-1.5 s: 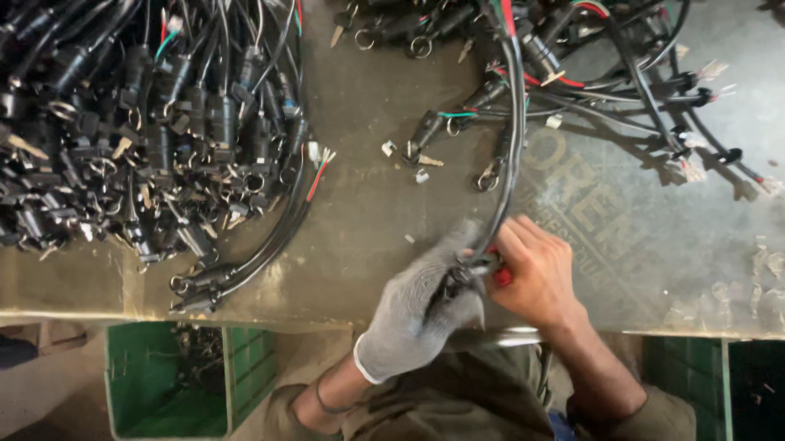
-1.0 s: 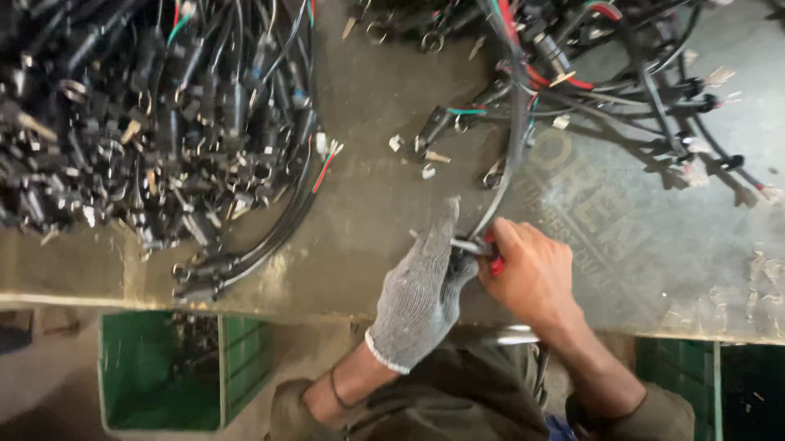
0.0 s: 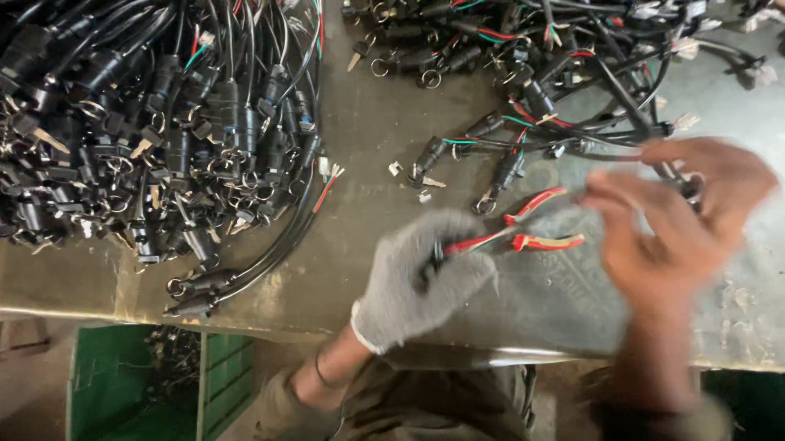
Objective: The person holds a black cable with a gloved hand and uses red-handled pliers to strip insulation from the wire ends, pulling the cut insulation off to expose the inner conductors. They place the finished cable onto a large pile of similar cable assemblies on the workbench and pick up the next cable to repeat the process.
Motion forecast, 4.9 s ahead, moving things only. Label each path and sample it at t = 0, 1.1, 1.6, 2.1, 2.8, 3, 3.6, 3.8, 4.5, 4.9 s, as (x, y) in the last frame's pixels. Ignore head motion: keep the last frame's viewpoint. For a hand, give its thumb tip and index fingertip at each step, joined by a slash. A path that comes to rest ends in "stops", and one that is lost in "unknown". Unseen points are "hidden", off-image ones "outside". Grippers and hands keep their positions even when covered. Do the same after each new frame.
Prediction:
red-handled pliers: (521, 230) (521, 230) (521, 230) (521, 230) (521, 230) (521, 230) (521, 230) (521, 230) (520, 246) (517, 269)
black cable with key switch: (546, 211) (502, 264) (505, 245) (398, 264) (374, 248) (377, 268) (347, 309) (437, 220) (458, 161) (550, 180)
left hand: (483, 265)/(474, 231) (501, 309)/(508, 299) (464, 282)/(478, 272) (448, 273)/(452, 246) (463, 287)/(466, 264) (461, 287)/(464, 270) (452, 320)/(466, 298) (454, 287)/(463, 284) (425, 247)/(436, 223) (459, 279)/(482, 257)
right hand: (584, 188)/(605, 182) (575, 284)/(531, 263) (738, 233)/(682, 216) (500, 279)/(480, 253) (483, 284)/(464, 262) (475, 277)/(459, 286) (454, 315)/(432, 307) (455, 294)/(442, 301) (502, 263)/(527, 225) (502, 282)/(489, 251)

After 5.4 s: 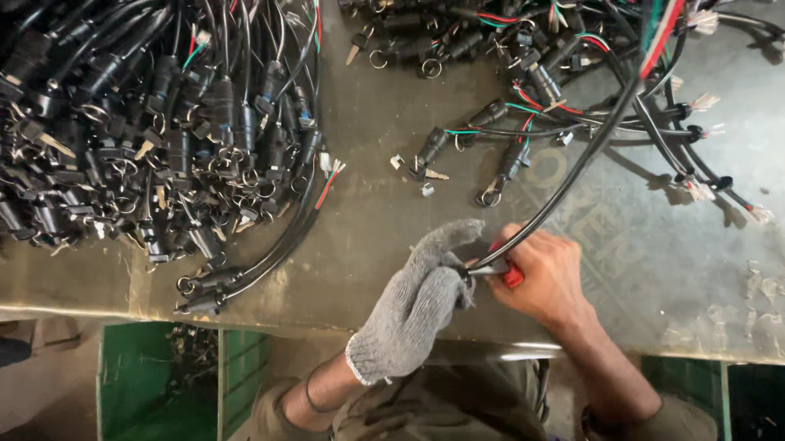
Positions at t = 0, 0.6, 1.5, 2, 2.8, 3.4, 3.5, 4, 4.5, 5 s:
red-handled pliers: (505, 269) (505, 274) (506, 282) (506, 288) (520, 227) stops
black cable with key switch: (570, 181) (538, 182) (592, 203) (593, 223) hidden hidden hidden hidden hidden hidden
bunch of black key-switch cables: (554, 126) (554, 126) (554, 126) (554, 126) (554, 126) (537, 130) (540, 123) (559, 164) (402, 125) (281, 175)
handful of black key-switch cables: hidden hidden hidden hidden hidden hidden hidden hidden (556, 118) (525, 143)
left hand: (452, 279)/(466, 233) (476, 338)/(467, 252) (469, 296)/(469, 242) (463, 312)/(475, 256) (440, 236)/(433, 180) (516, 152)/(522, 114) (516, 134)/(513, 105) (555, 203)/(577, 161) (399, 160)/(426, 144) (305, 220)/(323, 174)
right hand: (482, 265)/(500, 251) (479, 274)/(492, 261) (488, 291)/(505, 273) (484, 288)/(490, 268) (576, 120)/(585, 109) (557, 139)/(565, 108) (561, 141)/(580, 98) (582, 169)/(618, 99) (608, 100)/(629, 82) (524, 154)/(522, 122)

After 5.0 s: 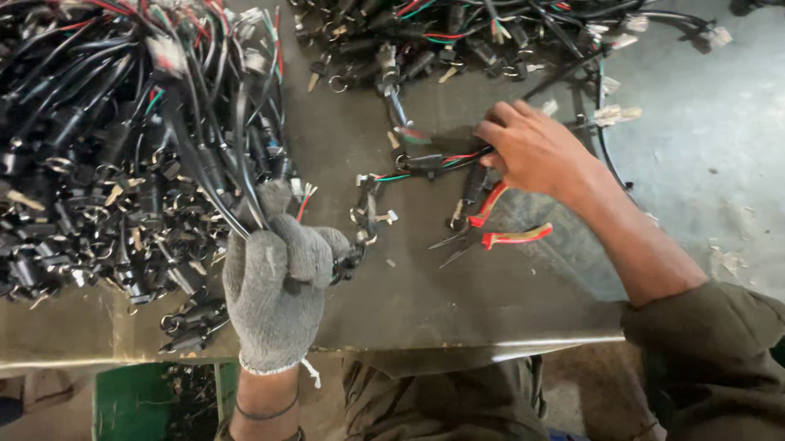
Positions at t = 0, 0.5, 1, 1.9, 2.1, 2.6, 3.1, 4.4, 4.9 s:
bunch of black key-switch cables: (239, 208) (266, 218) (283, 227) (443, 130) (459, 133) (468, 65) (501, 144) (474, 145) (474, 145)
handful of black key-switch cables: (485, 149) (457, 118) (439, 134) (451, 137) (472, 136) hidden hidden hidden hidden
left hand: (267, 249)/(283, 203) (297, 252)/(311, 205) (313, 272)/(326, 226) (441, 154)/(438, 75) (464, 160)/(444, 116) (456, 98)/(444, 48) (475, 165)/(501, 90) (422, 203)/(388, 135) (423, 205)/(391, 133)
right hand: (485, 160)/(480, 130) (443, 132)/(445, 111) (438, 152)/(441, 138) (474, 147)/(475, 122) (479, 145)/(480, 106) (613, 112)/(626, 102) (689, 43)/(693, 36) unknown

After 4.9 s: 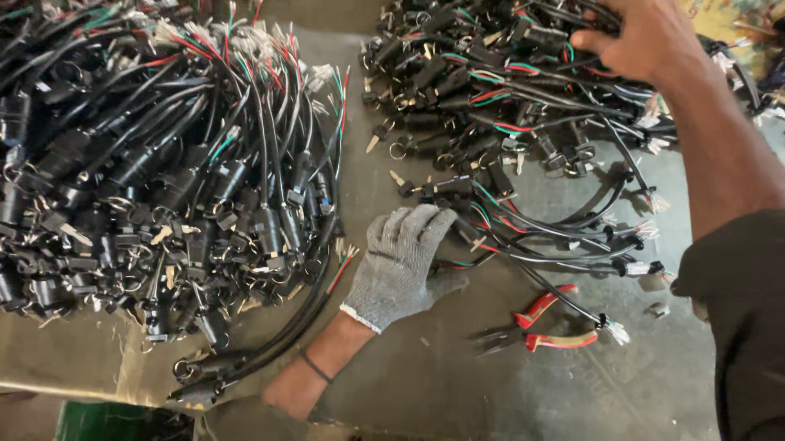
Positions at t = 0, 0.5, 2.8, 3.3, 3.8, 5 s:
handful of black key-switch cables: (577, 18) hidden hidden hidden (466, 88) (529, 199)
left hand: (465, 284)/(449, 213) (463, 282)/(449, 211) (461, 273)/(456, 207) (462, 273)/(456, 208) (469, 279)/(465, 231) (462, 283)/(472, 228)
right hand: (571, 36)/(584, 10) (581, 35)/(604, 16) unknown

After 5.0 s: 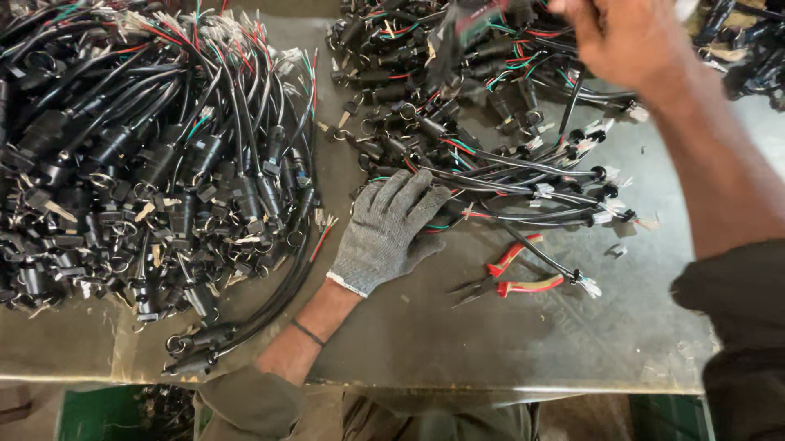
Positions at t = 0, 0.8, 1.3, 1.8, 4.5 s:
handful of black key-switch cables: (515, 18) (553, 111) (584, 10) (528, 106) (519, 82)
right hand: (556, 9)/(561, 11) (605, 122)/(596, 91) (660, 53)/(650, 19) (527, 125)/(541, 115) (523, 93)/(525, 12)

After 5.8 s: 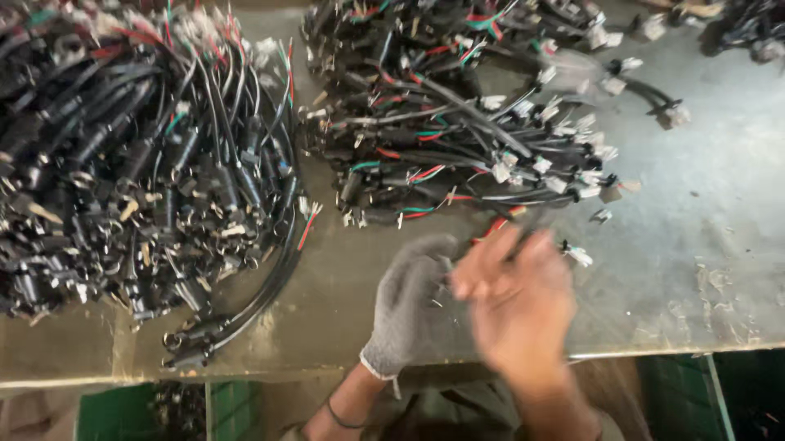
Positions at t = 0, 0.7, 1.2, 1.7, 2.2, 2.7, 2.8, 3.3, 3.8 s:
black cable with key switch: (527, 227) (396, 280) (512, 302) (404, 226) (371, 265) (351, 280) (346, 280) (367, 317) (401, 376)
left hand: (433, 271)/(446, 249) (401, 272)/(422, 263) (495, 333)/(478, 310) (418, 284)/(437, 271) (425, 279)/(415, 253) (438, 294)/(427, 270) (438, 295)/(424, 273) (438, 306)/(442, 264) (427, 358)/(438, 332)
right hand: (526, 262)/(483, 271) (434, 311)/(446, 291) (687, 271)/(618, 306) (437, 294)/(455, 225) (454, 289)/(452, 263) (448, 292)/(443, 266) (444, 298)/(439, 273) (447, 300)/(434, 292) (443, 352)/(428, 350)

